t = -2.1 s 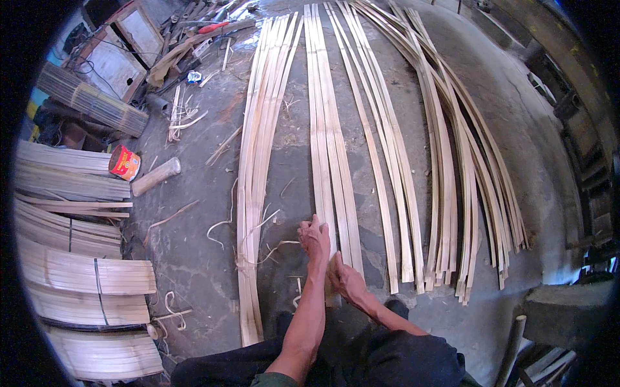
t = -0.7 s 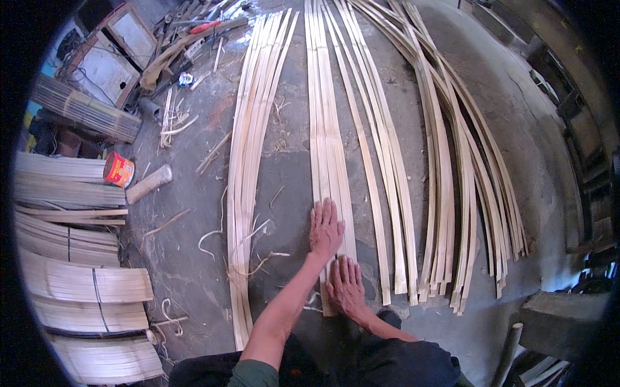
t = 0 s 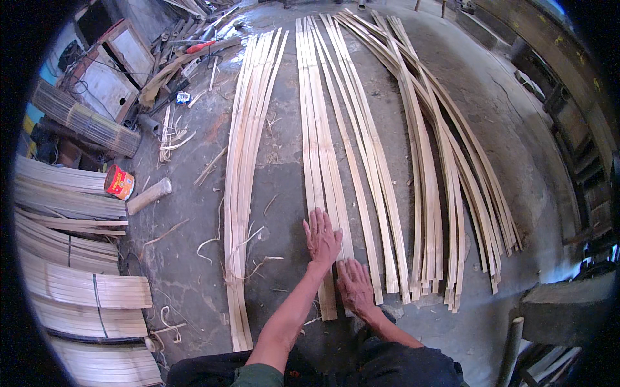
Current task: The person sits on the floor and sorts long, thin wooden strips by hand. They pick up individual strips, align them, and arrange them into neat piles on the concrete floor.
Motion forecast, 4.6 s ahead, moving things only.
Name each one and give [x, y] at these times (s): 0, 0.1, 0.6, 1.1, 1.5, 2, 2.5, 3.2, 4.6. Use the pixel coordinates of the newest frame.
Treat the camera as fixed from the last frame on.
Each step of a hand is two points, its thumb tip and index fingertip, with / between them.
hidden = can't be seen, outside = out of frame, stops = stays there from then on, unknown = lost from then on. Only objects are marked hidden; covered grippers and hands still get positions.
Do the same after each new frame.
long pale wooden strip: [369, 155] [369, 155] [369, 155] [369, 155] [369, 155] [369, 155] [369, 155] [369, 155] [327, 158]
left hand: [339, 230]/[324, 212] [344, 232]/[328, 214] [350, 234]/[336, 215] stops
right hand: [340, 281]/[343, 263] [353, 273]/[362, 255] [365, 270]/[374, 251] [368, 267]/[377, 253] [359, 268]/[364, 250] [361, 268]/[368, 252] [361, 269]/[370, 252] [358, 270]/[364, 253] [340, 269]/[348, 254]

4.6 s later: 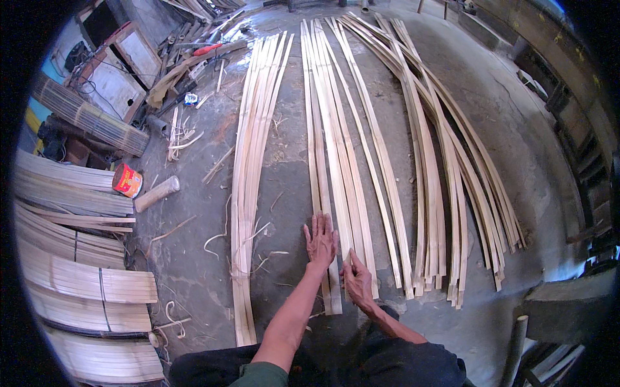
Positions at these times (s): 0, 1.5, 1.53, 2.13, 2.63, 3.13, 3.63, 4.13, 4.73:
left hand: [335, 233]/[325, 215] [332, 229]/[321, 213] [335, 230]/[323, 214] [344, 227]/[339, 222] [330, 223]/[326, 219] [340, 226]/[326, 216] [343, 227]/[330, 216] [345, 230]/[332, 218] [331, 229]/[320, 210]
right hand: [344, 265]/[351, 250] [347, 273]/[354, 254] [349, 272]/[356, 253] [356, 267]/[364, 249] [350, 272]/[356, 256] [352, 273]/[356, 257] [353, 273]/[359, 258] [355, 275]/[359, 259] [318, 298]/[324, 275]

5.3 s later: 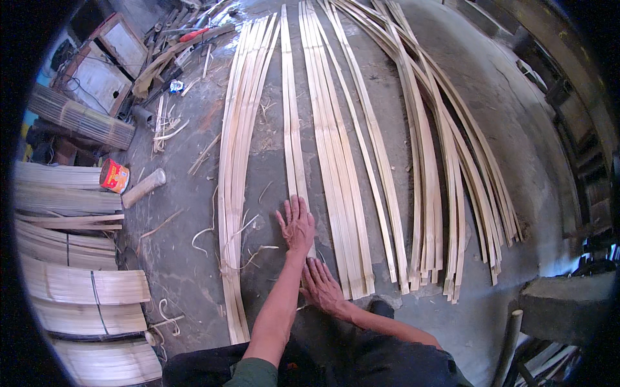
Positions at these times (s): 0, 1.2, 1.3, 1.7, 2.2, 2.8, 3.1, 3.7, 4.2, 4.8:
long pale wooden strip: [345, 145] [345, 145] [348, 149] [347, 146] [328, 128] [318, 147] [317, 148] [309, 147] stops
left hand: [309, 217]/[300, 200] [365, 237]/[358, 217] [365, 237]/[357, 217] [368, 230]/[355, 215] [339, 207]/[345, 219] [330, 224]/[331, 227] [333, 221]/[327, 216] [324, 227]/[313, 217] [316, 227]/[303, 217] [308, 217]/[300, 212]
right hand: [303, 290]/[306, 267] [368, 266]/[375, 251] [366, 267]/[374, 251] [370, 259]/[373, 253] [346, 257]/[349, 247] [333, 271]/[339, 252] [333, 269]/[339, 249] [328, 274]/[334, 256] stops

